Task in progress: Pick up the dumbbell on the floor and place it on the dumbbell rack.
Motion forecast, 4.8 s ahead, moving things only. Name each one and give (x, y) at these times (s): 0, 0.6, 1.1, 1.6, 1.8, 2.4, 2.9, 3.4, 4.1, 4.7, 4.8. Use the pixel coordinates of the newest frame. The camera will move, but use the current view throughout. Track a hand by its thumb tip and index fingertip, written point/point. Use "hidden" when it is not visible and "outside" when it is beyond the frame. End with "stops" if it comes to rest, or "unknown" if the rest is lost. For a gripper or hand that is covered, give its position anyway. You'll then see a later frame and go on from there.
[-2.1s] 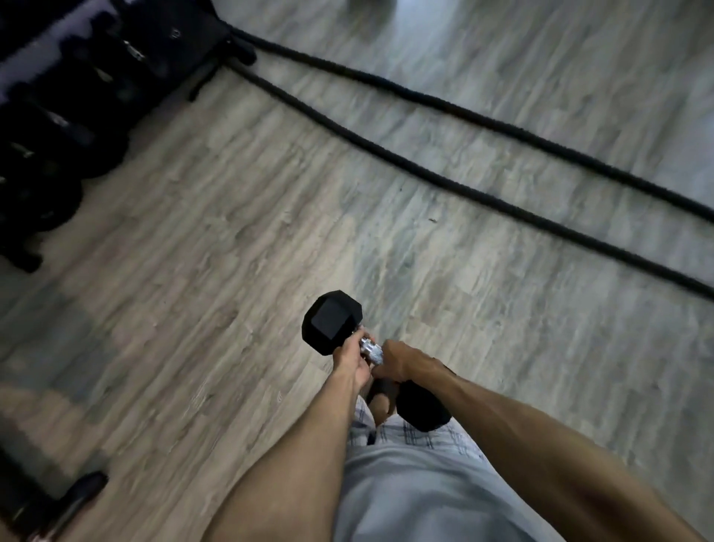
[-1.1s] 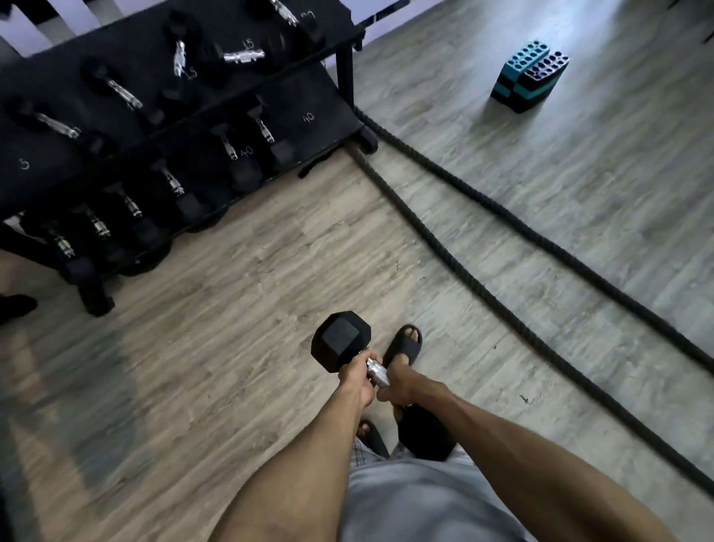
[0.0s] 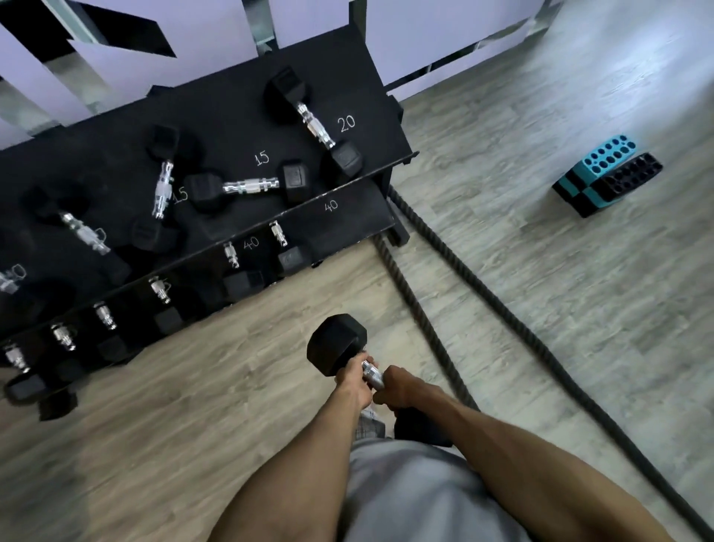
large black hex dumbbell (20): (374, 378) (368, 205) (381, 129) (361, 104) (357, 102) (358, 101) (361, 110) stops
left hand: (372, 355)/(374, 360) (370, 182)/(370, 179) (381, 105)/(382, 102) (360, 74)/(358, 93) (357, 73)/(352, 92) (347, 84)/(343, 90) (305, 114)/(309, 115) (312, 107)/(312, 111) (307, 103)/(306, 105) (307, 107)/(308, 116) (308, 112)/(310, 123)
right hand: (380, 399)/(383, 395) (365, 222)/(373, 227) (380, 141)/(387, 143) (354, 106)/(361, 114) (350, 105)/(357, 110) (353, 99)/(363, 104) (340, 110)/(343, 117) (319, 136)/(327, 138) (307, 140)/(314, 140) stops

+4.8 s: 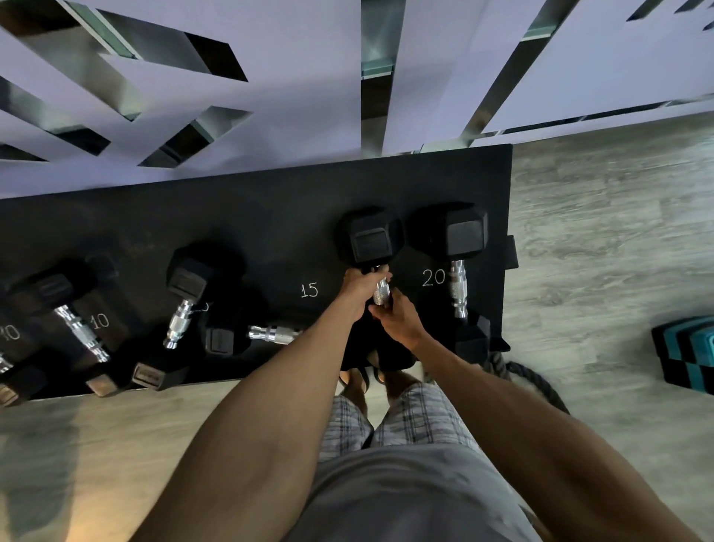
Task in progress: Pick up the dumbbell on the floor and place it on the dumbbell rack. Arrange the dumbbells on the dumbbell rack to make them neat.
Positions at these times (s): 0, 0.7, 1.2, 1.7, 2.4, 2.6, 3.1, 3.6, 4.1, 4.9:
medium black hex dumbbell (15): (277, 334) (277, 334) (280, 335) (289, 333) (275, 311) (281, 310) (285, 312) (297, 299) (301, 305) (305, 307)
left hand: (388, 270)/(386, 275) (282, 334)/(289, 335) (269, 338)/(268, 331) (279, 338)/(283, 314) (281, 325)/(274, 311) (281, 325)/(274, 310) (294, 320)/(291, 308) (312, 294)/(313, 294) (314, 299)/(317, 303) (317, 308)/(311, 301)
right hand: (372, 309)/(380, 299) (315, 330)/(317, 325) (294, 343)/(297, 329) (301, 334)/(297, 328) (314, 289)/(336, 282) (308, 299)/(340, 299) (296, 278)/(330, 277) (284, 250)/(322, 244) (285, 270)/(323, 258) (291, 273)/(319, 264)

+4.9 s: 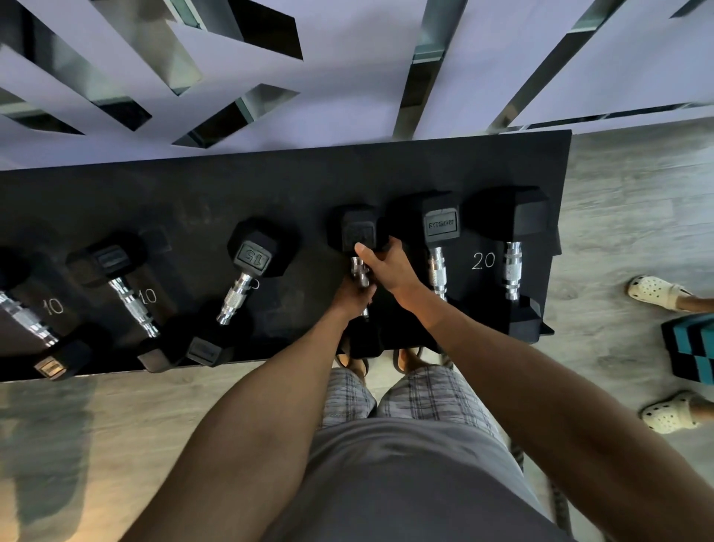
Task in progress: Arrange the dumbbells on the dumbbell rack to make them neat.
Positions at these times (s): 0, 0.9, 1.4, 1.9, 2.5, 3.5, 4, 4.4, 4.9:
left hand: (373, 287)/(363, 282) (450, 252)/(450, 253) (451, 245)/(449, 248) (453, 248)/(449, 252) (474, 262)/(470, 276) (538, 237)/(524, 237) (538, 246)/(517, 248) (498, 261)/(502, 266) (329, 292)/(335, 300)
right hand: (357, 249)/(378, 243) (434, 296)/(443, 286) (429, 288)/(434, 278) (427, 289)/(432, 281) (502, 276)/(501, 281) (509, 272)/(513, 270) (510, 281)/(515, 279) (531, 281)/(532, 283) (378, 292)/(379, 296)

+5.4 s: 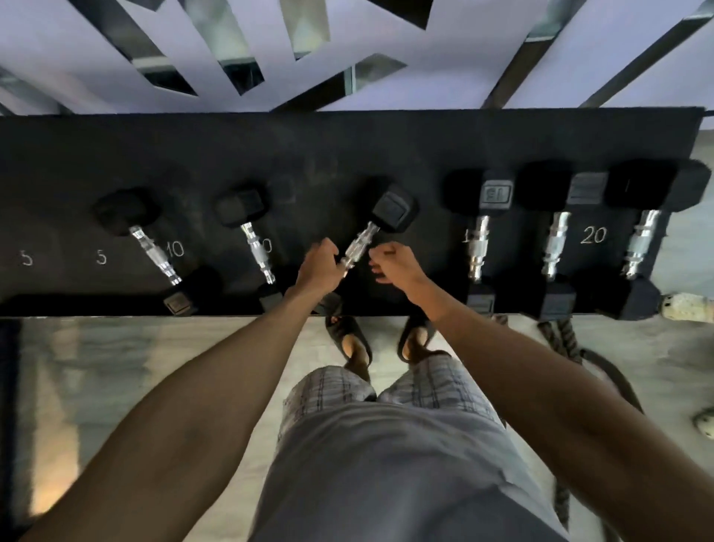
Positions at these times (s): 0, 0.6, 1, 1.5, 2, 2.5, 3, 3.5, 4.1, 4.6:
left hand: (345, 263)/(336, 254) (356, 269)/(348, 260) (369, 260)/(363, 255) (374, 257)/(367, 254) (342, 270)/(335, 265) (251, 247)/(246, 254) (260, 231)/(263, 238) (264, 213)/(263, 221) (261, 234)/(266, 240) (172, 253)/(181, 257)
right hand: (371, 251)/(370, 257) (361, 237)/(359, 237) (364, 226)/(362, 228) (361, 221)/(364, 222) (363, 232)/(371, 237) (286, 261)/(289, 263) (260, 273)/(274, 267) (257, 259)/(269, 258) (259, 272)/(268, 272) (222, 269)/(221, 273)

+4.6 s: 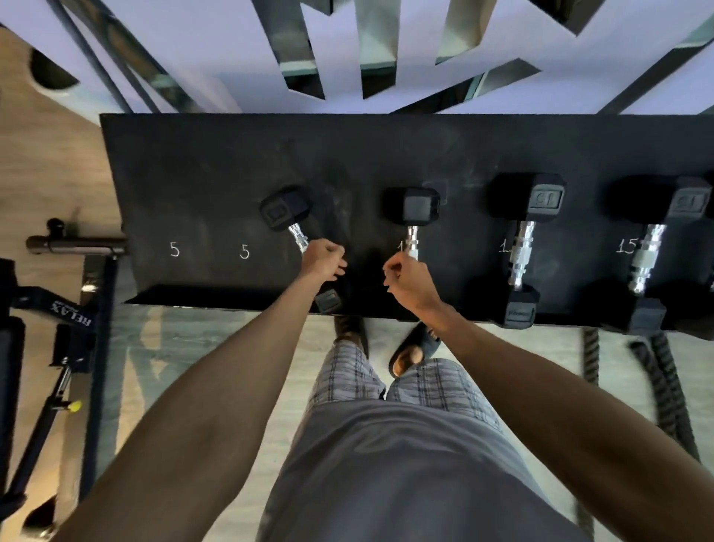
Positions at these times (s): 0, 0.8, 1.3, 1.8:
left hand: (337, 251)/(340, 256) (305, 238)/(308, 240) (310, 223)/(313, 229) (316, 231)/(318, 238)
right hand: (386, 269)/(382, 272) (309, 274)/(320, 264) (312, 263)/(320, 258) (310, 268)/(318, 265)

